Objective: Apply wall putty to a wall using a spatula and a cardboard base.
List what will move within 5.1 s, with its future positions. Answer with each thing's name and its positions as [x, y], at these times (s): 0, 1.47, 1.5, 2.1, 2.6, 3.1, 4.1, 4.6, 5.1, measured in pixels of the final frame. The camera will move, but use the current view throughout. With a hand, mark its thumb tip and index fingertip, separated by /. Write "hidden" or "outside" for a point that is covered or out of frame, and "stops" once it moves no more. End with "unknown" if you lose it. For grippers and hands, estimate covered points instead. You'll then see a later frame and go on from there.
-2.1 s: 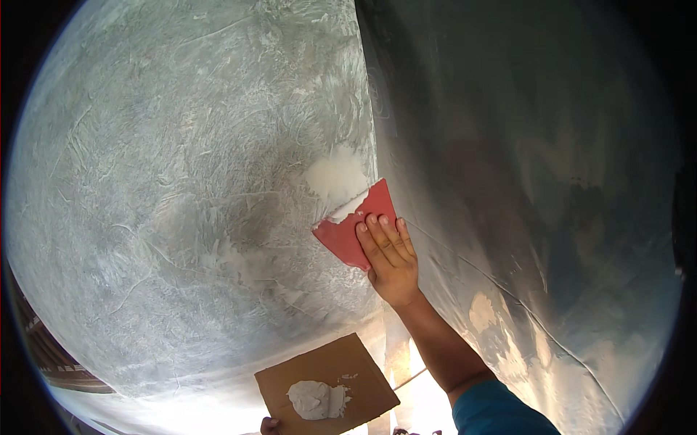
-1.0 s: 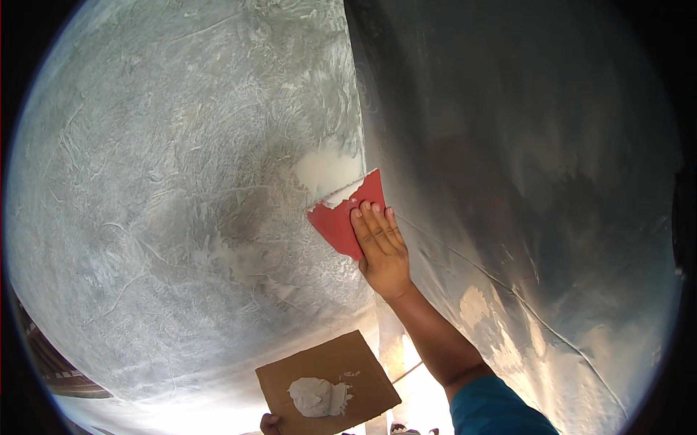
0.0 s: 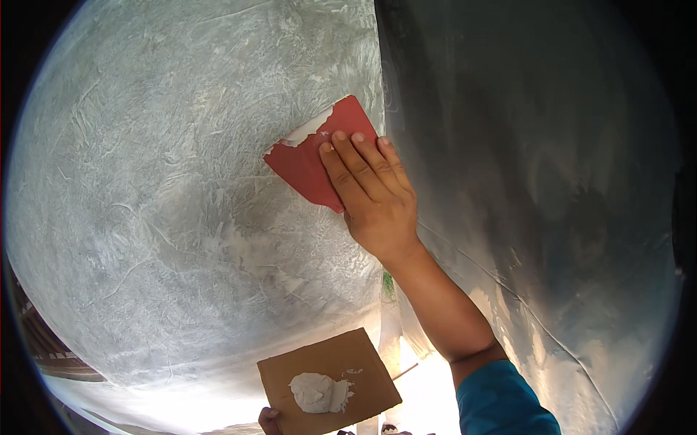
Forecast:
red putty spatula: [323, 152] [373, 273] [381, 259] [388, 267] [370, 274] [378, 292] [351, 386] [372, 353] [350, 392]
left hand: [272, 411]/[283, 395] [262, 409]/[278, 385] [263, 409]/[278, 385] [261, 409]/[277, 387] [271, 407]/[291, 382] [260, 405]/[279, 383] [264, 408]/[283, 385] [268, 409]/[288, 387] [264, 401]/[288, 379]
right hand: [353, 188]/[333, 155] [388, 295]/[382, 271] [393, 282]/[389, 255] [395, 285]/[392, 262] [380, 292]/[368, 275] [392, 307]/[378, 289] [365, 397]/[354, 390] [393, 353]/[376, 348] [365, 402]/[357, 383]

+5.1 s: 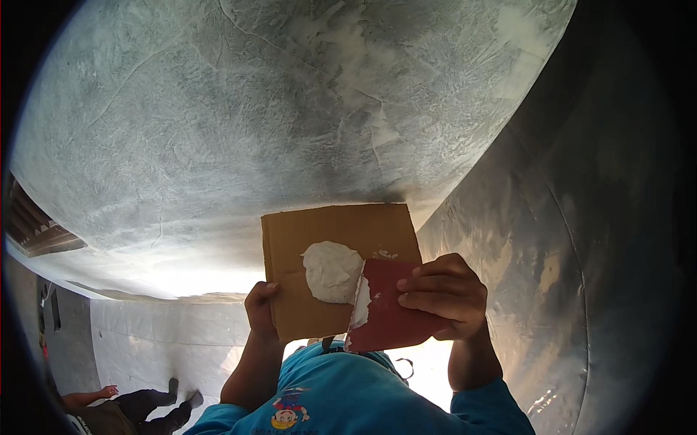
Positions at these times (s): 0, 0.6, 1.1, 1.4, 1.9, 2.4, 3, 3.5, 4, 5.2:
red putty spatula: [394, 304] [397, 289] [425, 268] [438, 237] [520, 170] [523, 26] [527, 49] [496, 97] [490, 111] [469, 124]
cardboard base with putty: [342, 270] [345, 271] [344, 269] [343, 267] [337, 264] [327, 259] [322, 258] [320, 257] [319, 258] [327, 265]
right hand: [410, 324]/[406, 295] [414, 308]/[410, 289] [443, 273]/[438, 262] [455, 260]/[452, 247] [514, 202]/[535, 170] [517, 76]/[538, 35] [523, 103]/[540, 61] [500, 135]/[509, 98] [493, 149]/[499, 117] [471, 160]/[472, 131]

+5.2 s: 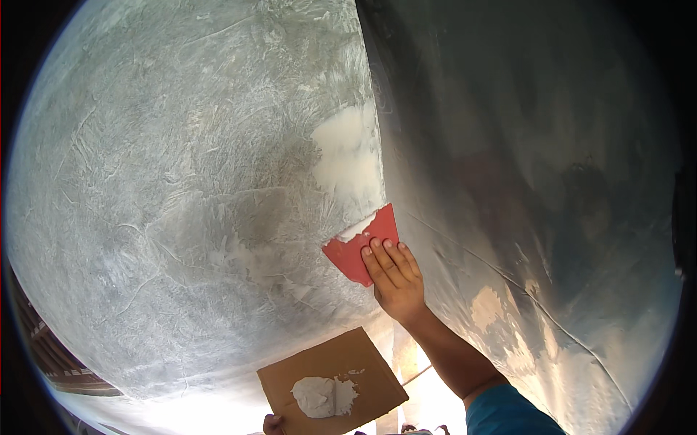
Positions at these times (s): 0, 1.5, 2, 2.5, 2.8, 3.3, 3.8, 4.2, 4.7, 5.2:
red putty spatula: [364, 244] [362, 230] [357, 198] [376, 205] [355, 233] [343, 124] [382, 274] [354, 119] [388, 282] [363, 147]
right hand: [381, 268]/[366, 249] [379, 252]/[363, 232] [384, 229]/[368, 202] [395, 230]/[385, 203] [374, 254]/[360, 234] [367, 149]/[351, 115] [390, 291]/[383, 273] [386, 142]/[365, 106] [396, 296]/[392, 277] [389, 169]/[382, 128]

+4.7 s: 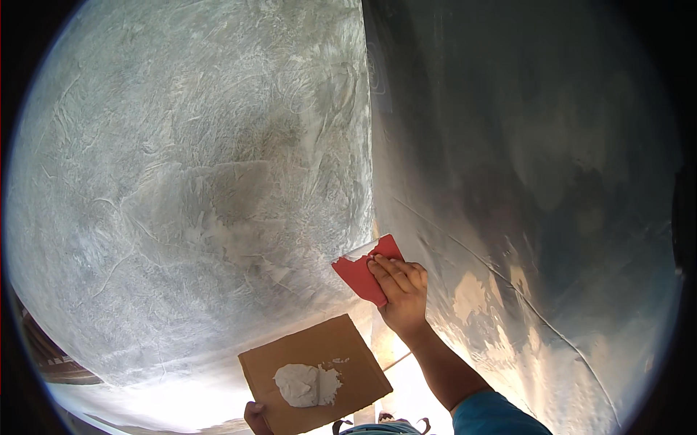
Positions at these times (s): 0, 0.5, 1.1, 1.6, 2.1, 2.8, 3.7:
red putty spatula: [370, 266] [354, 122] [336, 165] [362, 157] [346, 185] [349, 166] [342, 123]
left hand: [264, 405]/[277, 392] [256, 404]/[266, 395] [258, 403]/[269, 390] [256, 412]/[268, 401] [256, 407]/[266, 393] [250, 409]/[260, 397] [253, 405]/[267, 382]
right hand: [377, 282]/[375, 262] [379, 146]/[375, 103] [355, 200]/[347, 151] [389, 190]/[379, 149] [370, 211]/[354, 177] [375, 196]/[359, 160] [363, 151]/[346, 117]

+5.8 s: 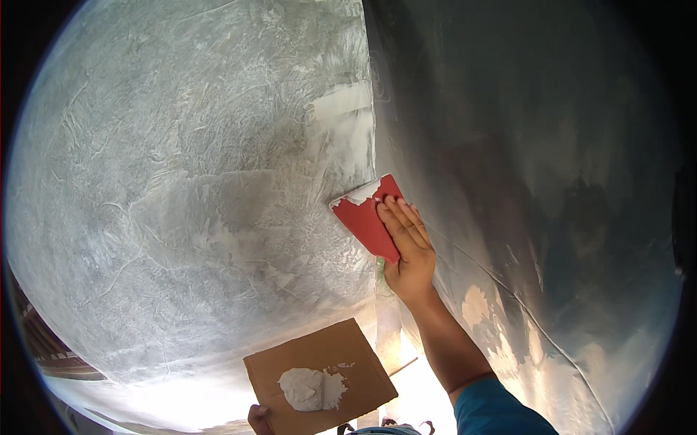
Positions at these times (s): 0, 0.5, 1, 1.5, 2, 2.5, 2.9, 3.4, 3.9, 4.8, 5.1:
red putty spatula: [369, 214] [347, 187] [346, 166] [416, 114] [415, 186] [346, 193] [356, 252] [365, 273] [368, 249] [387, 297] [399, 335]
cardboard base with putty: [320, 378] [323, 379] hidden hidden hidden [317, 382] [313, 384] [313, 386] [313, 388] [321, 384] [335, 372]
right hand: [388, 235]/[380, 201] [369, 215]/[354, 182] [367, 200]/[353, 161] [428, 136]/[419, 116] [425, 203]/[416, 185] [371, 209]/[361, 179] [378, 264]/[366, 242] [379, 289]/[368, 270] [378, 271]/[370, 246] [402, 314]/[397, 290] [410, 334]/[411, 324]

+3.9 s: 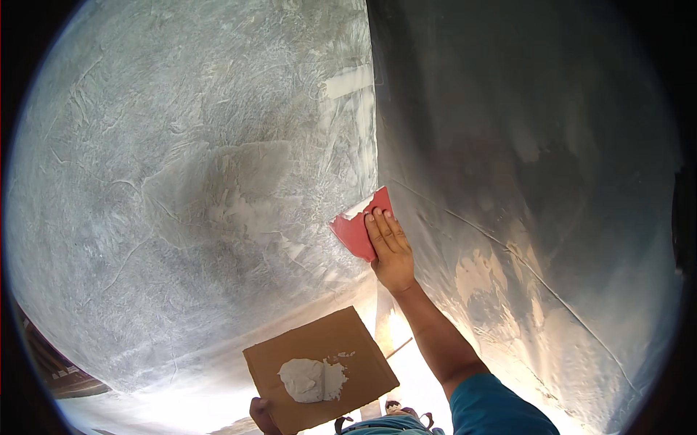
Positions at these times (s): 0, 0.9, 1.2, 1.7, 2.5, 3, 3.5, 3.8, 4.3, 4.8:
red putty spatula: [364, 222] [384, 268] [403, 298] [393, 336] [403, 290] [394, 290] [379, 238] [361, 215] [361, 242] [365, 242]
cardboard base with putty: [320, 370] [329, 363] [342, 349] [346, 341] [344, 345] [345, 342] [329, 356] [317, 360] [311, 365] [318, 365]
left hand: [258, 398]/[272, 374] [269, 391]/[288, 367] [282, 386]/[301, 362] [301, 385]/[319, 354] [299, 390]/[315, 358] [297, 387]/[312, 356] [280, 395]/[294, 365] [264, 393]/[281, 364] [255, 394]/[271, 369] unknown
right hand: [374, 243]/[367, 218] [399, 283]/[394, 259] [413, 295]/[413, 286] [407, 352]/[397, 336] [418, 299]/[413, 276] [410, 294]/[406, 277] [397, 255]/[389, 230] [374, 237]/[369, 211] [369, 262]/[367, 238] [376, 258]/[371, 237]

